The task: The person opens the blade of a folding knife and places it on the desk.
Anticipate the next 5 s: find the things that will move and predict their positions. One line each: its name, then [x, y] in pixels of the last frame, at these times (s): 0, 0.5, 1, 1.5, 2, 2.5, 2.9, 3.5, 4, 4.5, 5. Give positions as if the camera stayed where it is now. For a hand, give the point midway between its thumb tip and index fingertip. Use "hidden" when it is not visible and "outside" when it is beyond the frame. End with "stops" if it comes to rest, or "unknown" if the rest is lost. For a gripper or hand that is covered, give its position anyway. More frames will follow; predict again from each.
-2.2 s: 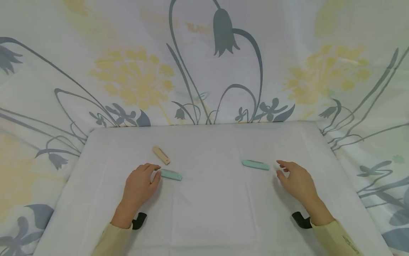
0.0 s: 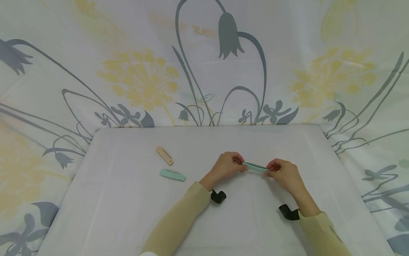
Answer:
mint green folding knife: [256, 168] [250, 170] [241, 174] [229, 181] [221, 184] [221, 184] [222, 182] [221, 182] [220, 183] [220, 183] [220, 177]
left hand: [247, 166] [243, 168] [234, 174] [224, 182] [220, 186] [218, 185] [218, 185] [217, 182] [218, 184] [215, 180] [210, 174]
right hand: [267, 171] [262, 172] [255, 175] [237, 179] [224, 182] [225, 181] [227, 177] [225, 174] [219, 176] [226, 170] [241, 164]

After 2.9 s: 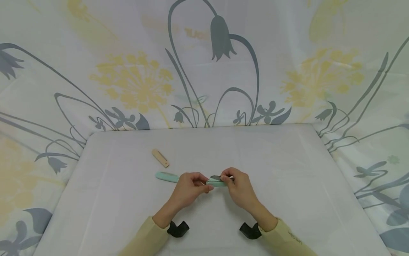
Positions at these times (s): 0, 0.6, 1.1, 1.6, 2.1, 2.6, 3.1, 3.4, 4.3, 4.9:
mint green folding knife: [217, 183] [216, 182] [215, 184] [216, 183] [216, 178] [218, 171] [220, 168] [221, 168] [237, 170] [239, 174]
left hand: [214, 185] [213, 183] [213, 184] [210, 180] [206, 175] [206, 173] [207, 174] [209, 172] [222, 167] [224, 170]
right hand: [222, 178] [220, 175] [215, 177] [222, 170] [236, 164] [244, 159] [247, 159] [249, 159] [263, 167] [263, 172]

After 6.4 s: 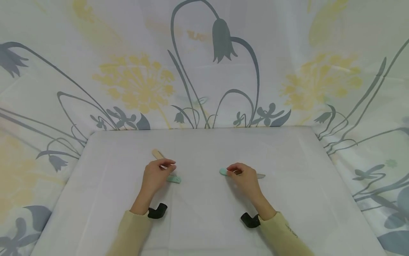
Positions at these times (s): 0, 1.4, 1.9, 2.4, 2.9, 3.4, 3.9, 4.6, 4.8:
mint green folding knife: [173, 179] [169, 178] [172, 176] [183, 172] [197, 170] [205, 172] [206, 171] [210, 174] [210, 174]
left hand: [177, 164] [162, 174] [166, 175] [176, 173] [194, 172] [206, 174] stops
right hand: [229, 170] [181, 179] [185, 175] [195, 170] [205, 167] [209, 172] [212, 169] [212, 164] [209, 167]

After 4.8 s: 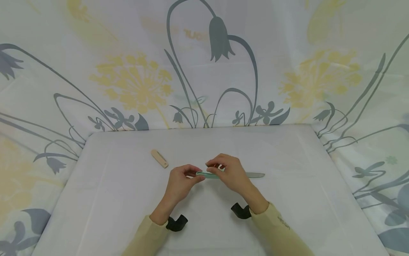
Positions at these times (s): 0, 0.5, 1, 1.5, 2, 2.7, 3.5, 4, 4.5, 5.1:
mint green folding knife: [208, 175] [209, 176] [207, 172] [209, 167] [212, 166] [224, 162] [239, 167] stops
left hand: [205, 175] [205, 172] [198, 169] [197, 168] [200, 172] [210, 162] [226, 163] [224, 162] [221, 159] [196, 156]
right hand: [208, 167] [212, 167] [224, 159] [234, 155] [239, 154] [251, 157] [264, 166] [262, 166] [260, 162] [236, 160]

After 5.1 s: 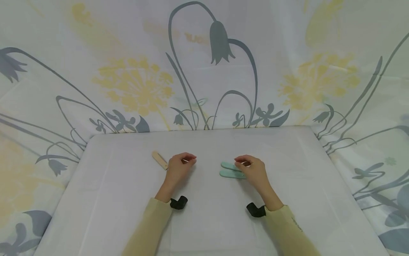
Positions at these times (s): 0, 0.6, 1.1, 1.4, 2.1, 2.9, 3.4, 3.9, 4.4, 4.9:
beige folding knife: [160, 160] [160, 160] [161, 161] [161, 161] [165, 160] [182, 163] [197, 172] [202, 179] [202, 183] [202, 183]
left hand: [197, 158] [160, 157] [158, 155] [158, 155] [160, 154] [177, 162] [190, 173] [201, 180] [205, 184] [206, 184]
right hand: [236, 161] [198, 163] [174, 166] [171, 167] [175, 165] [195, 162] [208, 169] [212, 174] [206, 182] [207, 182]

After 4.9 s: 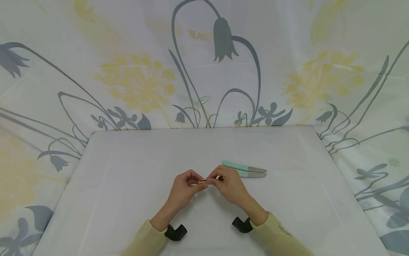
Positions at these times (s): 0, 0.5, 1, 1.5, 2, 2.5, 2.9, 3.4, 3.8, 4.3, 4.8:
beige folding knife: [203, 181] [205, 180] [204, 180] [204, 179] [208, 178] [208, 176] [206, 173] [203, 169] [203, 167] [217, 161] [237, 156]
left hand: [207, 182] [207, 182] [206, 181] [205, 179] [202, 177] [198, 174] [194, 172] [190, 170] [190, 167] [204, 160] [221, 153]
right hand: [208, 181] [211, 177] [204, 178] [206, 176] [216, 167] [226, 163] [230, 163] [231, 166] [232, 164] [246, 158] [262, 157]

